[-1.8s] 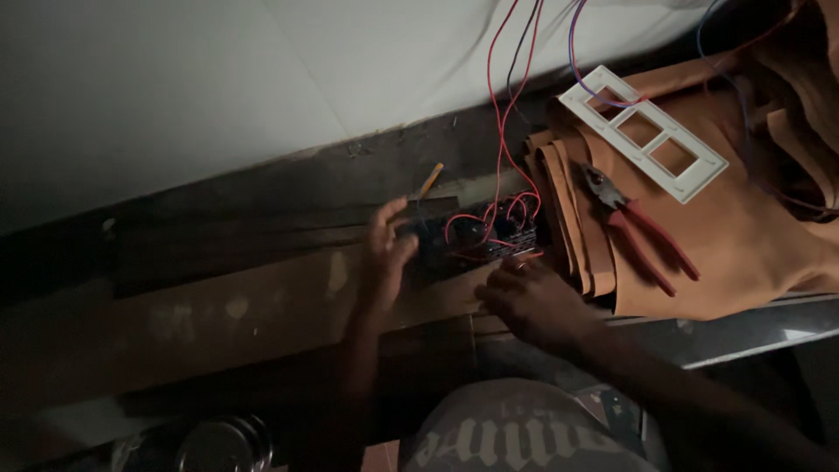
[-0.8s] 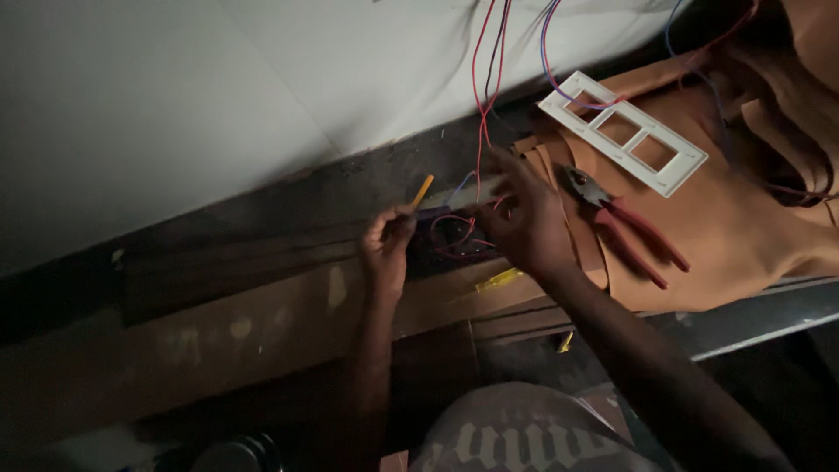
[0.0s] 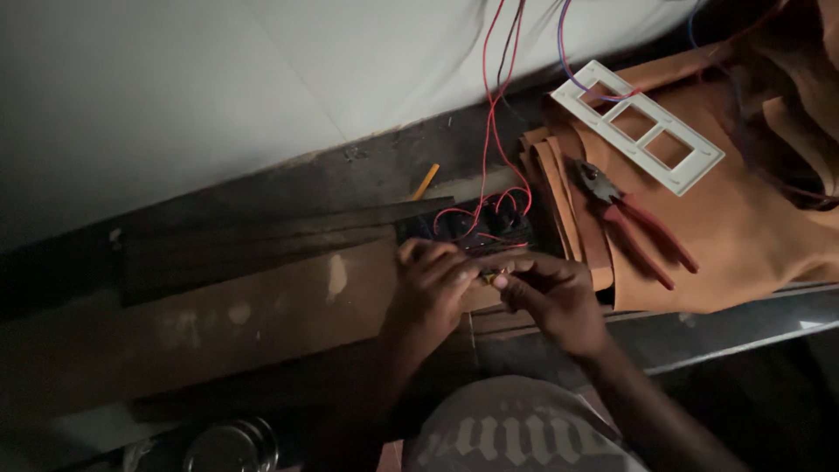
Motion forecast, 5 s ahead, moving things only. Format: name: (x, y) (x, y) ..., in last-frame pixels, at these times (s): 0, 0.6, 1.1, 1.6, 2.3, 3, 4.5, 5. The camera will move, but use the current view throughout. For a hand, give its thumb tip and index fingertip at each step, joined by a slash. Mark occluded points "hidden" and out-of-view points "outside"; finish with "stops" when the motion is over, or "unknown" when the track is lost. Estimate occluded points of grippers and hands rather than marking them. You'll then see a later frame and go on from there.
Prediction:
red-handled pliers: (623, 210) (623, 210) (623, 210) (623, 210) (623, 210) (623, 210) (554, 273) (549, 273)
short blue wire: (427, 232) hidden hidden hidden hidden hidden (487, 154) (482, 157)
long black wire: (499, 75) (499, 75) (499, 75) (499, 75) (510, 55) (536, 56) (508, 72) (503, 79)
left hand: (465, 282)/(479, 265) (470, 283)/(482, 283) (463, 262)/(478, 262) (469, 241)/(484, 242) (489, 250)/(495, 232) (461, 233)/(473, 208) (512, 248)/(514, 224) (510, 262)/(511, 254)
right hand: (497, 280)/(486, 269) (536, 282)/(512, 276) (528, 264)/(516, 242) (525, 252)/(516, 243) (535, 150)/(537, 139) (540, 202)/(535, 173) (549, 321)/(534, 287) (546, 301)/(542, 267)

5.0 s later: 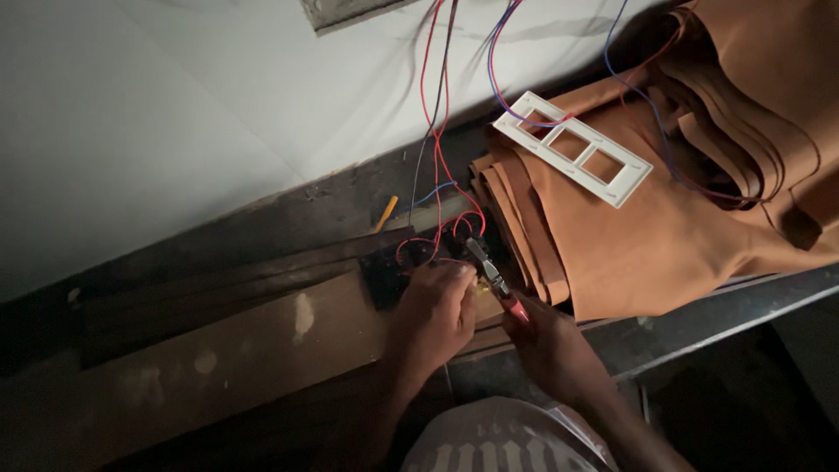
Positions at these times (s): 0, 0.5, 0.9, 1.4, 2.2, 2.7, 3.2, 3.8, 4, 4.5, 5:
red-handled pliers: (506, 296) (502, 300) (528, 270) (565, 222) (571, 234) (571, 234) (569, 239) (571, 224) (568, 231) stops
short blue wire: (434, 191) (436, 192) (433, 189) (426, 191) (431, 212) (412, 249) (441, 253) (468, 245) (442, 253) (415, 244) (428, 261)
long black wire: (427, 131) (431, 134) (435, 125) (406, 121) (400, 125) (425, 146) (423, 133) (425, 126) (422, 142) (417, 146) (422, 154)
left hand: (470, 289)/(470, 281) (481, 296)/(463, 290) (445, 244)/(431, 263) (413, 239)/(417, 226) (421, 253)/(413, 244) (461, 300)/(464, 285) (464, 275)/(463, 265) (455, 280)/(456, 261) (451, 273)/(457, 270) (456, 278)/(463, 252) (451, 302)/(480, 279)
right hand: (509, 323)/(503, 290) (506, 337)/(496, 302) (522, 293)/(499, 298) (559, 249)/(591, 218) (461, 202)/(459, 190) (488, 292)/(477, 276) (570, 281)/(569, 239) (563, 263)/(588, 224) (529, 274)/(548, 232) (491, 297)/(483, 284) (491, 287)/(488, 279)

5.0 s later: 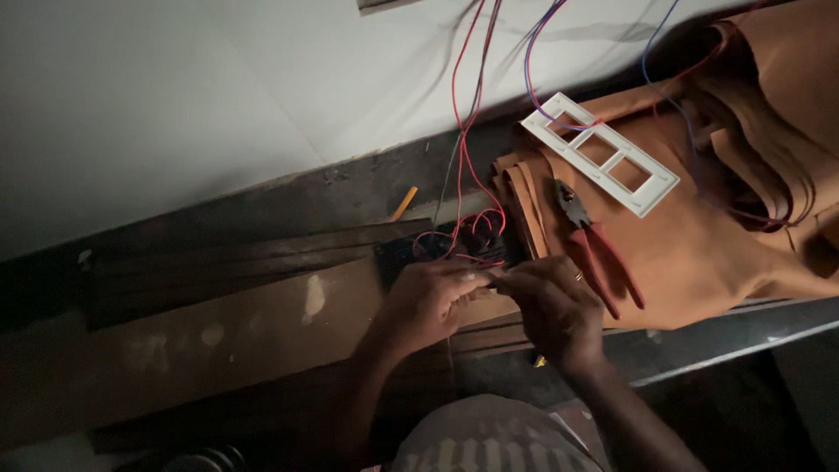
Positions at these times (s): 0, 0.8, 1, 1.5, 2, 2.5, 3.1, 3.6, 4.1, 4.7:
left hand: (463, 297)/(495, 276) (455, 296)/(471, 290) (448, 300)/(468, 294) (460, 307)/(479, 304) (458, 306)/(476, 303) (450, 301)/(473, 301) (455, 302)/(470, 306) (458, 301)/(470, 304) (453, 296)/(469, 305) (445, 297)/(465, 302)
right hand: (505, 286)/(504, 277) (506, 304)/(497, 318) (498, 322)/(505, 301) (504, 327)/(497, 316) (516, 316)/(513, 303) (497, 321)/(499, 326) (491, 313)/(492, 307) (505, 323)/(507, 312) (506, 318)/(497, 314) (495, 309)/(495, 305)

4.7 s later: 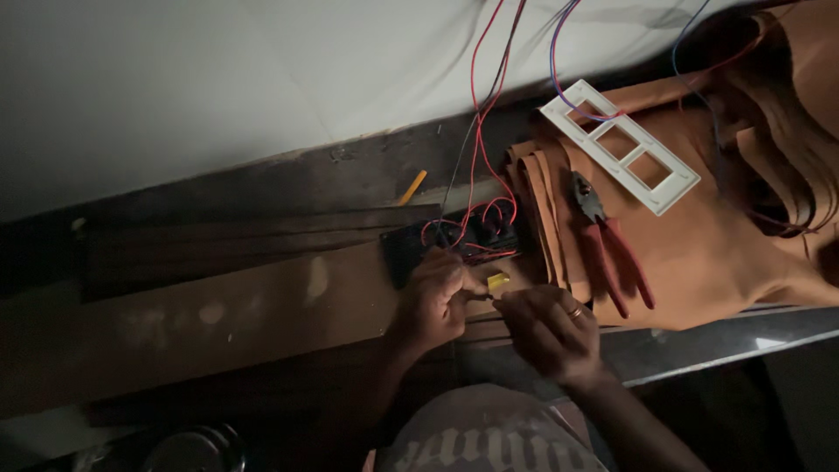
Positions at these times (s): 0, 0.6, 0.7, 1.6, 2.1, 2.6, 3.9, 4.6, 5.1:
yellow tester screwdriver: (494, 281) (494, 281) (494, 281) (494, 281) (494, 281) (494, 281) (494, 281) (494, 281) (478, 233)
short blue wire: (442, 236) (437, 235) (436, 235) (407, 224) (377, 225) (394, 215) (406, 199) (422, 199) (430, 195)
long black wire: (472, 128) (468, 127) (467, 127) (453, 101) (422, 107) (424, 101) (409, 80) (425, 82) (430, 85)
left hand: (455, 287)/(476, 293) (448, 289)/(470, 292) (446, 287)/(468, 291) (426, 252)/(425, 239) (389, 234)/(382, 228) (404, 217)/(403, 209) (431, 213)/(426, 207) (437, 212)/(430, 205) (445, 211)/(440, 204)
right hand: (508, 302)/(508, 298) (500, 310)/(506, 288) (502, 308)/(501, 294) (452, 281)/(452, 271) (475, 285)/(471, 274) (502, 266)/(502, 257) (484, 240)/(488, 229) (508, 304)/(494, 291) (496, 249)/(505, 224)

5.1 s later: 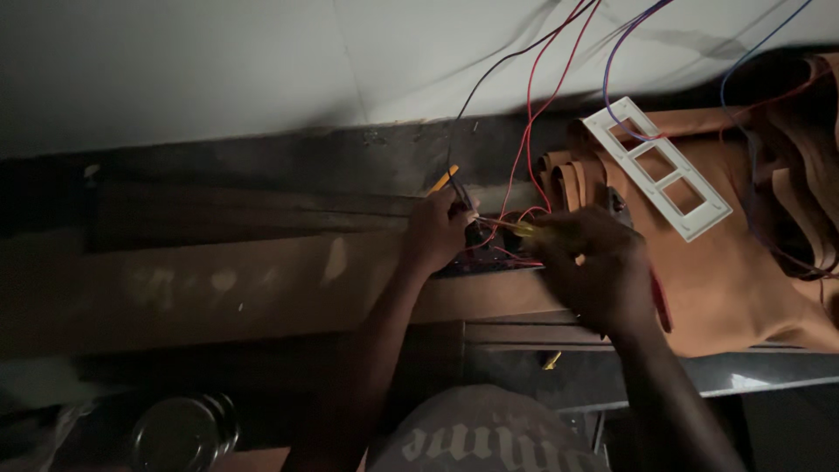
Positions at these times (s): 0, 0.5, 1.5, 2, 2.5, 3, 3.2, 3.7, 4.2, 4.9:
yellow tester screwdriver: (519, 228) (509, 214) (483, 222) hidden hidden hidden hidden hidden (459, 232) (467, 227)
right hand: (532, 248)/(543, 224) (502, 219)/(521, 198) (493, 222)/(510, 196) (485, 222)/(496, 209) (481, 247)/(470, 233) (490, 222)/(496, 214) (489, 219)/(507, 212) (489, 234)/(497, 228) (487, 239)/(491, 229) (489, 229)/(507, 226)

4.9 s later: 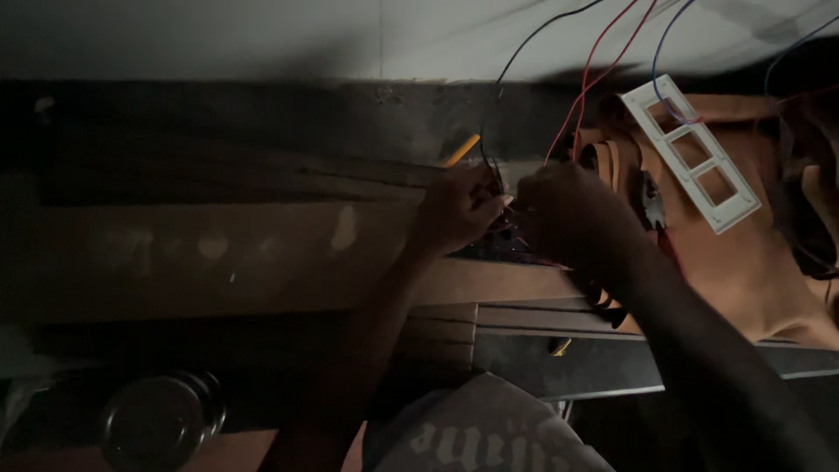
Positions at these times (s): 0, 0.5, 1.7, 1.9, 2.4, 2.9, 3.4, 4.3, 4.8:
long black wire: (511, 59) (510, 60) (522, 59) (522, 61) (520, 64) (520, 60) (514, 61) (524, 57) (528, 55)
left hand: (504, 203)/(493, 191) (510, 200)/(498, 191) (509, 207)/(495, 203) (511, 208)/(496, 204) (508, 207)/(496, 200) (510, 210)/(492, 204) (504, 208)/(484, 207) (504, 207)/(488, 203) (506, 206)/(488, 198)
right hand: (518, 216)/(536, 215) (520, 219)/(535, 216) (528, 231)/(537, 218) (524, 237)/(522, 211) (524, 232)/(530, 210) (526, 228)/(537, 218) (515, 239)/(505, 207) (534, 227)/(537, 220) (529, 230)/(524, 215)

